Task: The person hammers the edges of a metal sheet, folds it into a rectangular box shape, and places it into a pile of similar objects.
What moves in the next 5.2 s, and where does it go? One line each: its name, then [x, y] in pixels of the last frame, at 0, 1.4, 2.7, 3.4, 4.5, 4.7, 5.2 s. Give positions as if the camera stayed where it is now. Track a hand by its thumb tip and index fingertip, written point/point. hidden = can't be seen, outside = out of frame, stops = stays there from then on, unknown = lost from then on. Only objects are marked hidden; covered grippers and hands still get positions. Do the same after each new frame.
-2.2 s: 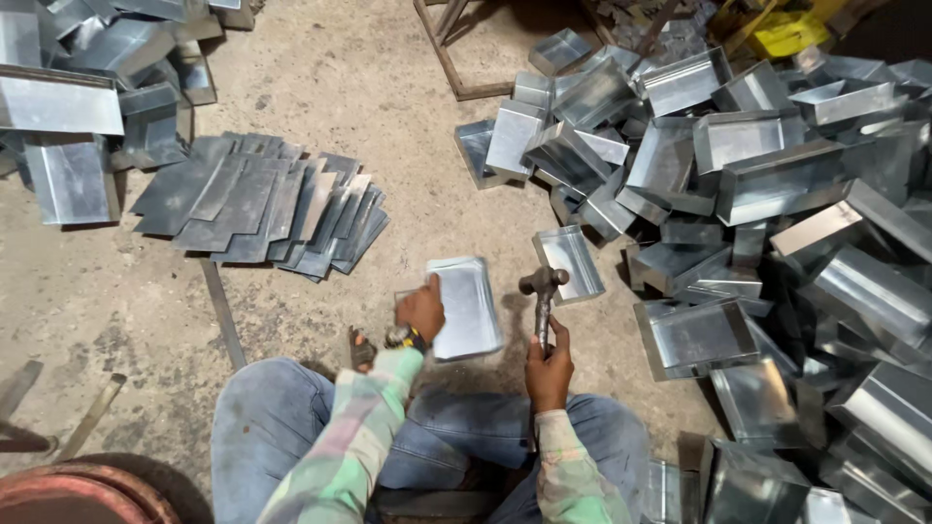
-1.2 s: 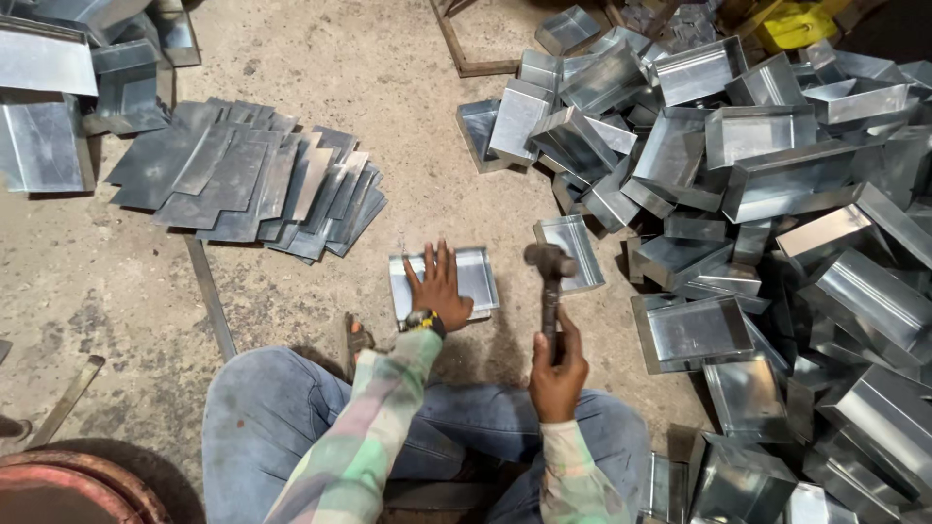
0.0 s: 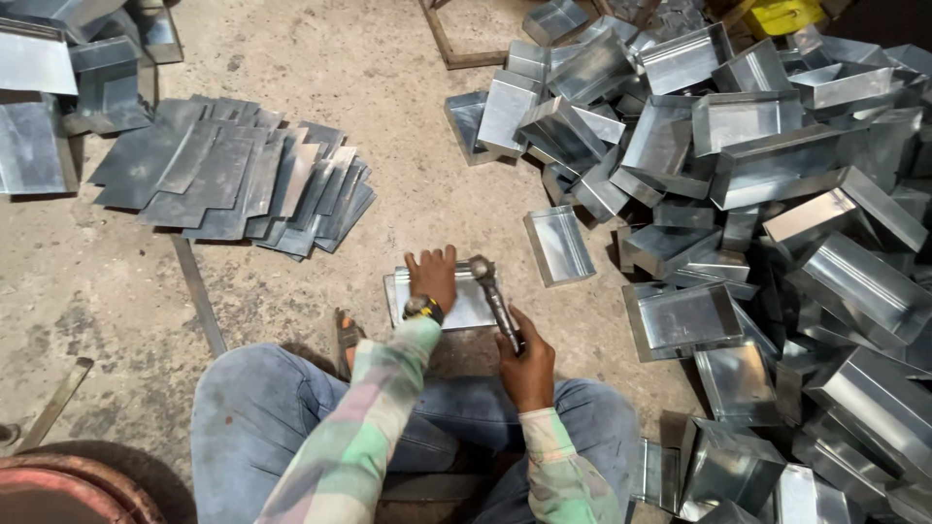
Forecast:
ball-peen hammer: [494, 297] [522, 307] [467, 299] [512, 315] [532, 286] [567, 293] [508, 281]
folded sheet-metal box: [446, 297] [437, 288] [446, 282] [456, 280] [440, 284] [416, 286] [425, 286]
left hand: [450, 273]/[452, 257] [449, 292]/[444, 269] [400, 307]/[383, 275] [410, 307]/[393, 277] [390, 284]/[391, 256] [412, 267]/[419, 250] [425, 282]/[431, 251]
right hand: [500, 334]/[512, 305] [524, 341]/[541, 305] [472, 330]/[483, 321] [477, 350]/[480, 342] [523, 334]/[520, 332] [555, 336]/[546, 319] [535, 300]/[537, 295]

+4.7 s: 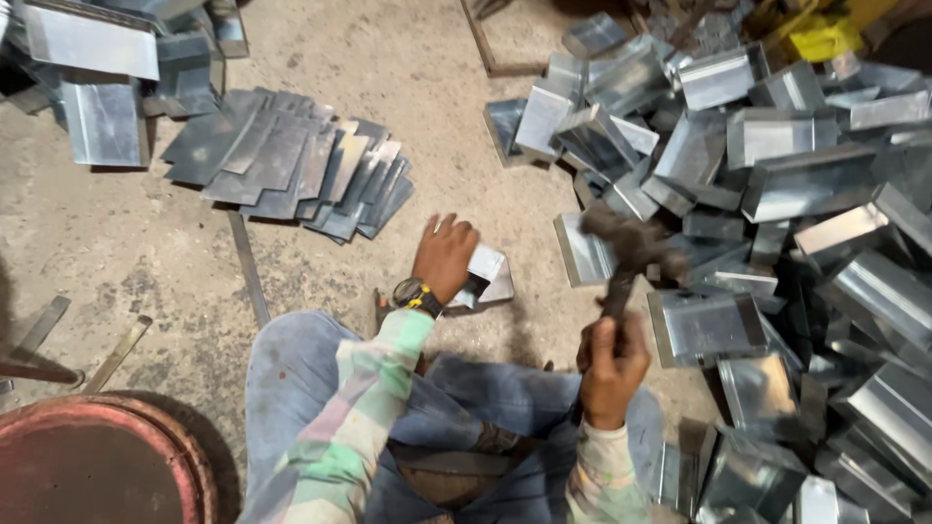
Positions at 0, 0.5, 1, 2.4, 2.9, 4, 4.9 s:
ball-peen hammer: [623, 277] [560, 267] [718, 297] [490, 289] [609, 270] [576, 259] [646, 281]
folded sheet-metal box: [466, 269] [476, 270] [479, 268] [495, 279] [464, 279] [457, 266] [442, 277]
left hand: [464, 252]/[472, 236] [475, 266]/[484, 236] [473, 259]/[486, 237] [452, 295]/[442, 267] [463, 261]/[465, 251] [462, 251]/[463, 246] [453, 279]/[455, 259]
right hand: [610, 315]/[600, 301] [586, 285]/[586, 283] [645, 298]/[644, 283] [494, 320]/[501, 288] [596, 316]/[624, 277] [570, 311]/[583, 276] [632, 328]/[657, 298]

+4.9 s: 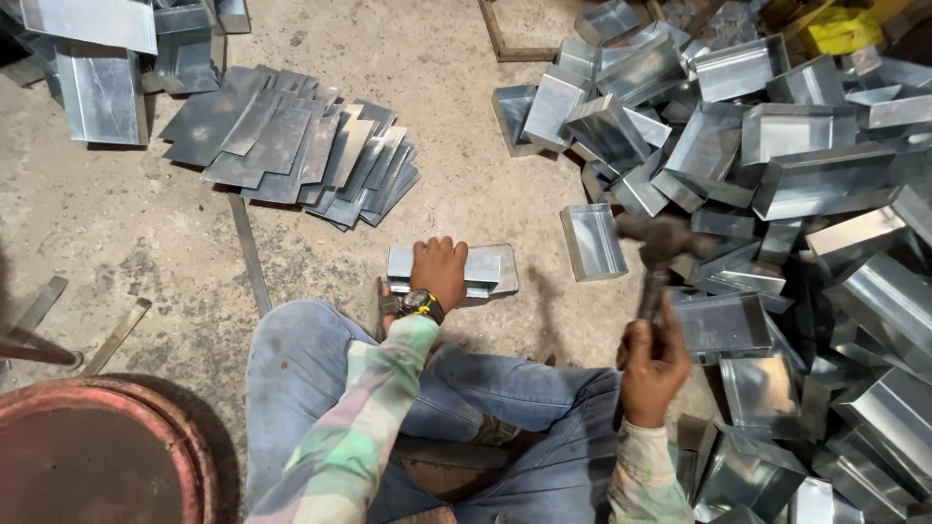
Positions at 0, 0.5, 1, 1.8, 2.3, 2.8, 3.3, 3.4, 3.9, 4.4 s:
ball-peen hammer: [655, 277] [535, 273] [533, 284] [472, 259] [528, 259] [545, 289] [548, 282] [544, 283] [547, 282] [597, 274]
folded sheet-metal box: [444, 271] [449, 267] [456, 266] [486, 252] [491, 261] [471, 268] [467, 267] [466, 260] [464, 264] [481, 262]
left hand: [456, 272]/[458, 253] [464, 265]/[465, 254] [468, 258]/[468, 253] [465, 277]/[451, 255] [464, 268]/[459, 249] [486, 261]/[485, 250] [479, 258]/[480, 238] [460, 265]/[451, 236] [455, 257]/[464, 237] [495, 251]/[502, 245]
right hand: [640, 325]/[666, 294] [553, 309]/[565, 284] [539, 326]/[549, 300] [496, 309]/[498, 274] [538, 307]/[546, 275] [552, 326]/[568, 296] [547, 322]/[562, 295] [545, 323]/[562, 295] [549, 328]/[560, 301] [589, 324]/[601, 297]

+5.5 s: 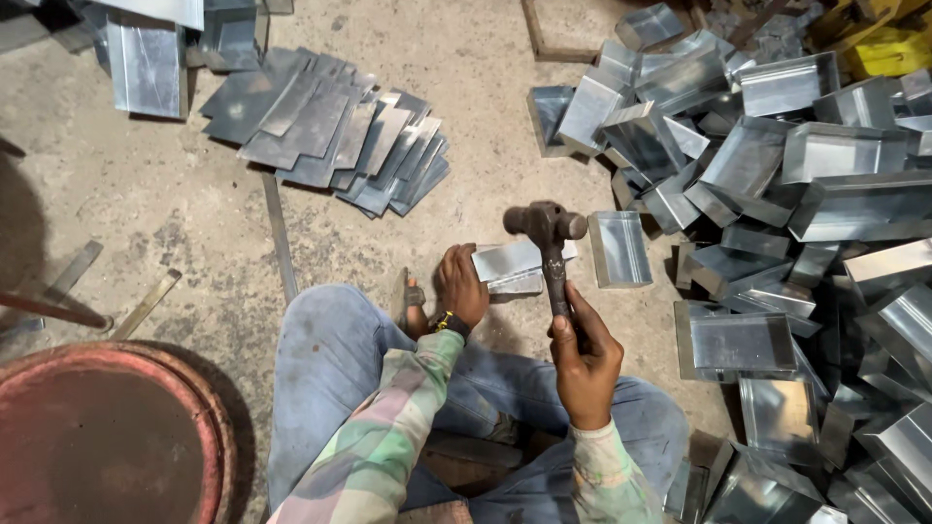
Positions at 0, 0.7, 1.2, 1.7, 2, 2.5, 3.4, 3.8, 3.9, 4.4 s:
ball-peen hammer: [553, 265] [510, 287] [588, 285] [582, 345] [575, 345] [540, 320] [541, 311] [542, 307] [543, 307] hidden
folded sheet-metal box: [520, 263] [521, 264] [513, 267] [432, 176] outside hidden hidden hidden hidden hidden
left hand: [480, 282]/[473, 249] [478, 281]/[468, 253] [471, 288]/[454, 278] [423, 208]/[437, 213] [280, 14]/[289, 25] [467, 254]/[465, 249] [596, 265]/[595, 265] [579, 232]/[589, 225] [571, 244]/[579, 236] [570, 283]/[579, 268]
right hand: [558, 317]/[571, 284] [524, 329]/[525, 303] [585, 323]/[596, 303] [572, 329]/[572, 331] [563, 329]/[564, 330] [532, 337]/[542, 328] [529, 333]/[532, 329] [518, 329]/[553, 318] [520, 328]/[551, 320] [530, 331]/[545, 327]

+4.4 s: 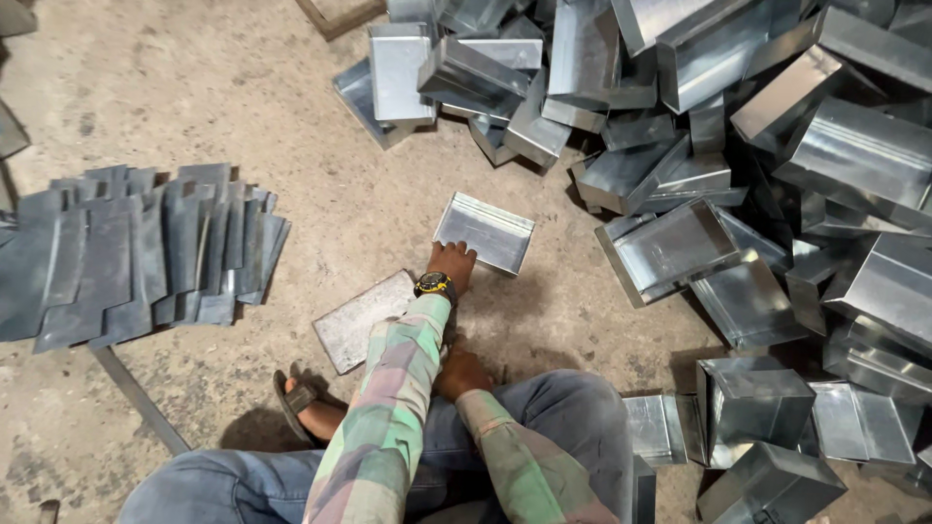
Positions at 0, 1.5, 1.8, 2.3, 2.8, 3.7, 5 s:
ball-peen hammer: hidden [461, 298] [487, 312] [458, 301] [441, 304] [471, 301] [439, 299]
folded sheet-metal box: [485, 233] [366, 288] [362, 289] [361, 285] [364, 299] [399, 311] [381, 322]
left hand: [465, 279]/[468, 257] [363, 290]/[318, 268] [360, 290]/[317, 265] [362, 288]/[320, 266] [366, 311]/[327, 279] [398, 336]/[389, 315] [408, 339]/[362, 290]
right hand: [438, 363]/[457, 344] [462, 328]/[467, 312] [473, 359]/[478, 313] [469, 355]/[473, 317] [459, 350]/[461, 314] [479, 337]/[482, 303] [450, 355]/[453, 321]

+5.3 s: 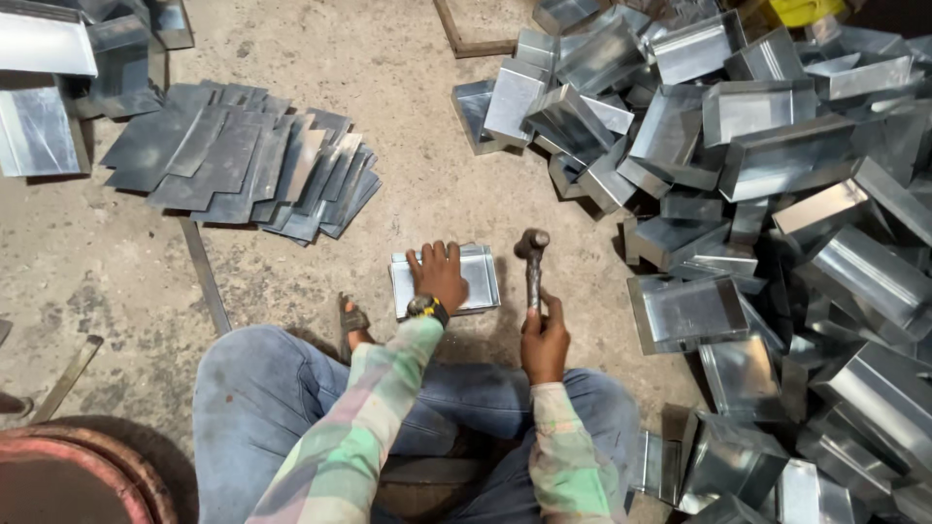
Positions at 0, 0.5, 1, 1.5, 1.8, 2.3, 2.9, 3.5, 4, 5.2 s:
ball-peen hammer: [533, 274] [567, 261] [516, 279] [537, 280] [579, 291] [467, 292] [483, 278] [438, 305] [542, 281] [552, 286]
folded sheet-metal box: [446, 281] [444, 263] [443, 262] [445, 260] [450, 267] [467, 269] [456, 273] [470, 268] [446, 275] [455, 270]
left hand: [457, 283]/[449, 249] [458, 275]/[456, 250] [453, 262]/[453, 246] [448, 261]/[448, 237] [402, 278]/[382, 256] [421, 290]/[407, 263] [424, 293]/[410, 267] [426, 295]/[408, 265] [434, 264]/[433, 249] [422, 273]/[424, 256]
right hand: [531, 310]/[538, 290] [564, 313]/[575, 284] [523, 315]/[527, 289] [538, 318]/[543, 292] [565, 341]/[581, 310] [470, 338]/[475, 310] [476, 338]/[491, 300] [455, 342]/[459, 311] [537, 340]/[550, 304] [549, 327]/[557, 300]

